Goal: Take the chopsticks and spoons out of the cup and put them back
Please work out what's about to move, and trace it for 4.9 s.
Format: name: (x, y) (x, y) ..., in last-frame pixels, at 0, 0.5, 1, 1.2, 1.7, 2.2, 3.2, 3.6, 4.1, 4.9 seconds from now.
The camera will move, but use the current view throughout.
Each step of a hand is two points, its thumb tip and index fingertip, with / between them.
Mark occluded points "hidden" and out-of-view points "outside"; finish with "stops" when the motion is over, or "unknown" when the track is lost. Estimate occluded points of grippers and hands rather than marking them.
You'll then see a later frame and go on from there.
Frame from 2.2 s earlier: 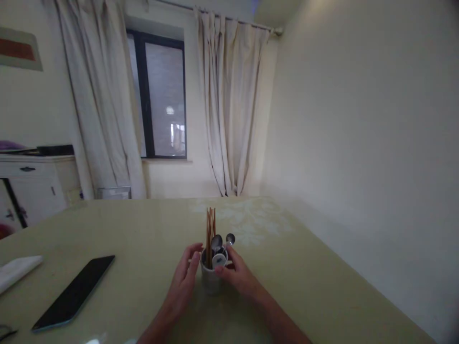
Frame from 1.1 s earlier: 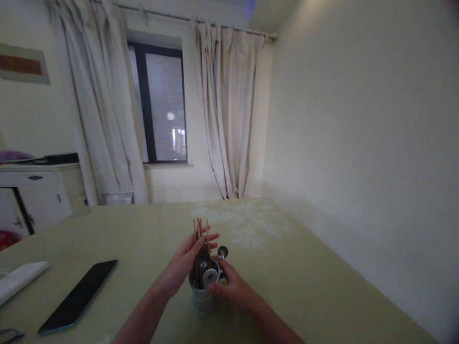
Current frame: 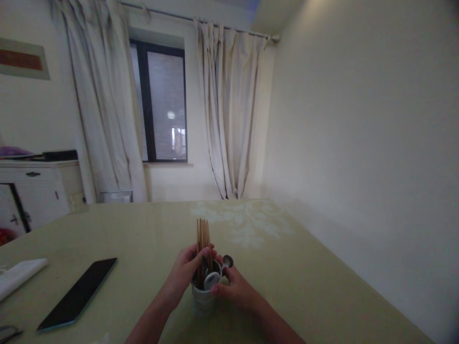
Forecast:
bunch of wooden chopsticks: (203, 248) (204, 245) (205, 248) (206, 250) (205, 251) (204, 250) (209, 251) (209, 252) (211, 250) (226, 220)
small long-handled metal spoon: (223, 267) (224, 258) (227, 258) (223, 256) (221, 256) (225, 263) (227, 265) (229, 263) (232, 260) (232, 260)
large metal spoon: hidden hidden hidden hidden hidden (216, 268) (215, 266) hidden hidden (235, 277)
white ceramic spoon: (211, 281) (215, 272) (223, 276) stops
left hand: (211, 248)/(213, 248) (216, 247)/(214, 245) (217, 250)/(218, 250) (217, 254)/(220, 251) (217, 256)/(220, 253) (218, 258)/(222, 255) (213, 248)/(217, 246) (217, 253)/(220, 250) (219, 256)/(224, 258) (197, 244)/(200, 239)
right hand: (211, 292)/(207, 257) (215, 277)/(209, 255) (224, 252)/(225, 259) (223, 253)/(223, 251) (220, 261)/(222, 242) (215, 260)/(215, 255) (213, 266)/(220, 256) (230, 243)/(228, 237) (198, 246)/(203, 250) (237, 198)/(231, 205)

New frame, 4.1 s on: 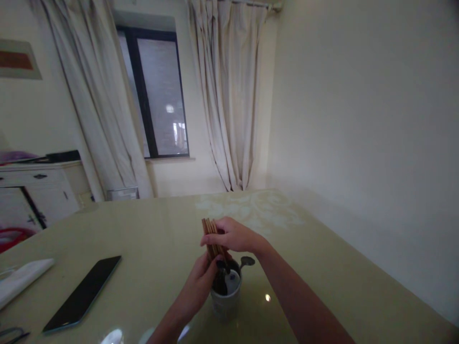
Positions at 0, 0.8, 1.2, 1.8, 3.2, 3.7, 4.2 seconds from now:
bunch of wooden chopsticks: (215, 247) (230, 214) (209, 235) (197, 256) (203, 250) stops
small long-handled metal spoon: (240, 268) (240, 268) (240, 268) (237, 263) (233, 256) stops
left hand: (223, 253)/(229, 254) (201, 240)/(204, 234) (201, 252)/(203, 235) (199, 261)/(200, 256) (207, 257)/(209, 241) stops
right hand: (199, 244)/(206, 247) (240, 190)/(235, 198) (204, 221)/(206, 232) (233, 252)/(235, 233) (237, 227)/(238, 225) (237, 229)/(237, 226) (236, 232)/(237, 229)

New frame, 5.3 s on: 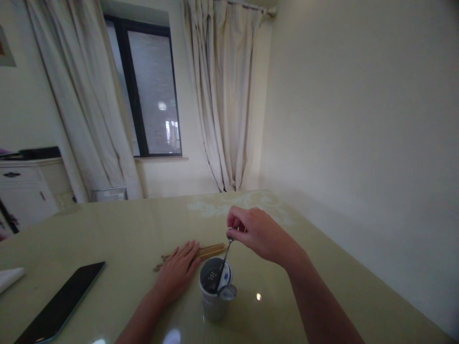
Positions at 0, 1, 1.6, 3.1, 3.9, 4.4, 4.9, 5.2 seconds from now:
small long-handled metal spoon: (226, 257) (218, 226) (193, 232) (196, 247) stops
large metal spoon: (224, 293) (224, 293) (224, 293) (228, 272) (199, 242) (190, 245) stops
left hand: (198, 260)/(200, 244) (174, 239)/(177, 229) (183, 241)/(188, 242) (180, 248)/(186, 248) (186, 250)/(196, 240) (171, 253)/(184, 245) (169, 256)/(186, 247) (173, 256)/(188, 247)
right hand: (230, 233)/(231, 231) (237, 208)/(231, 212) (215, 228)/(214, 219) (238, 252)/(230, 250) (209, 237)/(207, 236) (216, 272)/(221, 249) (228, 269)/(220, 256) (229, 264)/(221, 255)

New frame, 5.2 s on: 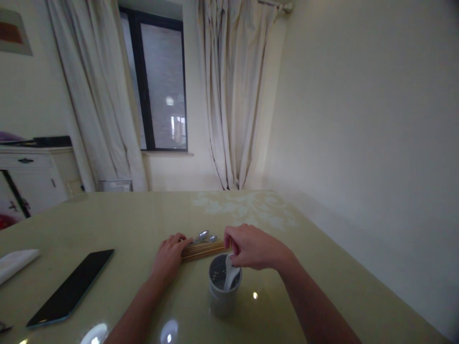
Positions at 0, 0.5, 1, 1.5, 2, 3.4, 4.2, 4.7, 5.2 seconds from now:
white ceramic spoon: (231, 272) (217, 227) (190, 227) (185, 235) stops
wooden chopstick: hidden hidden hidden hidden hidden (259, 236) (238, 252) stops
wooden chopstick: hidden hidden hidden hidden hidden hidden (220, 239) (237, 242) (257, 240)
left hand: (178, 248)/(193, 241) (193, 241)/(199, 228) (181, 238)/(190, 230) (175, 238)/(183, 238) (174, 239)/(183, 235) (199, 253)/(202, 254) (211, 249)/(217, 246) (218, 253)/(225, 248) (200, 253)/(202, 254)
right hand: (236, 260)/(228, 251) (230, 222)/(226, 219) (214, 225)/(215, 220) (249, 236)/(238, 247) (251, 234)/(239, 247) (276, 224)/(268, 224) (247, 238)/(235, 249) (241, 237)/(239, 242) (263, 231)/(261, 233)

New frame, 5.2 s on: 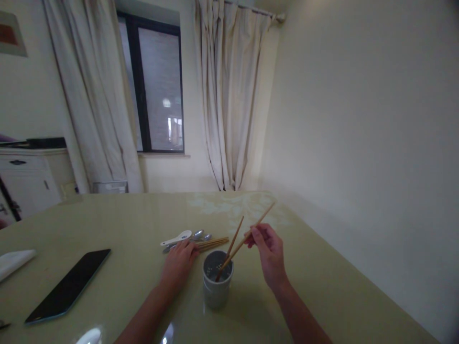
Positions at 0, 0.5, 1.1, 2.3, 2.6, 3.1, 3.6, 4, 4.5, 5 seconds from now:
wooden chopstick: hidden (213, 240) (259, 223) hidden hidden hidden hidden hidden hidden hidden
wooden chopstick: hidden hidden hidden (221, 246) (244, 233) (244, 243) (235, 250) (235, 250) (235, 250) hidden
wooden chopstick: hidden hidden hidden hidden hidden hidden hidden (226, 246) (270, 231) hidden
wooden chopstick: hidden hidden hidden hidden hidden hidden hidden (198, 247) (198, 247) (222, 240)
left hand: (195, 251)/(197, 252) (206, 246)/(210, 245) (194, 246)/(198, 244) (211, 253)/(212, 255) (198, 244)/(203, 243) (192, 249)/(194, 252) (194, 248)/(193, 252) (218, 259)/(218, 258) (192, 251)/(193, 252) (213, 251)/(215, 250)
right hand: (253, 228)/(252, 230) (241, 238)/(234, 252) (261, 221)/(264, 218) (225, 245)/(224, 247) (254, 224)/(249, 229) (251, 229)/(250, 223) (245, 235)/(240, 245) (229, 241)/(228, 246) (279, 222)/(273, 219) (235, 238)/(233, 243)

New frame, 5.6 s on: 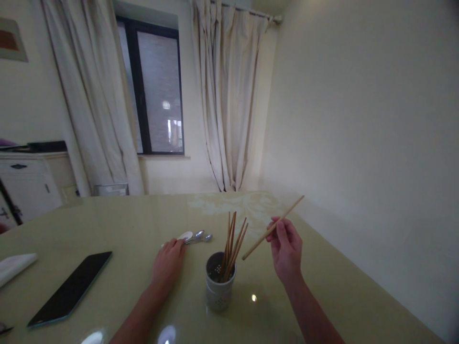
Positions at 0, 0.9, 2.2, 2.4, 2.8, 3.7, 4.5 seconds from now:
small long-handled metal spoon: (198, 240) hidden (207, 245) (209, 243) (223, 253) (254, 247) (236, 270)
large metal spoon: (192, 238) (207, 240) (239, 252) (228, 264) hidden hidden hidden
white ceramic spoon: (181, 238) (181, 238) (181, 238) (181, 238) (181, 238) (189, 245) (212, 242)
left hand: (182, 246)/(184, 244) (202, 247)/(204, 250) (205, 249)/(208, 249) (208, 249)/(211, 246) (221, 263)/(228, 260) (183, 248)/(186, 249) (212, 243)/(211, 244)
right hand: (278, 222)/(273, 221) (229, 241)/(227, 245) (250, 240)/(250, 239) (250, 240)/(248, 244) (233, 240)/(232, 246) (277, 224)/(273, 224) (245, 234)/(241, 243)

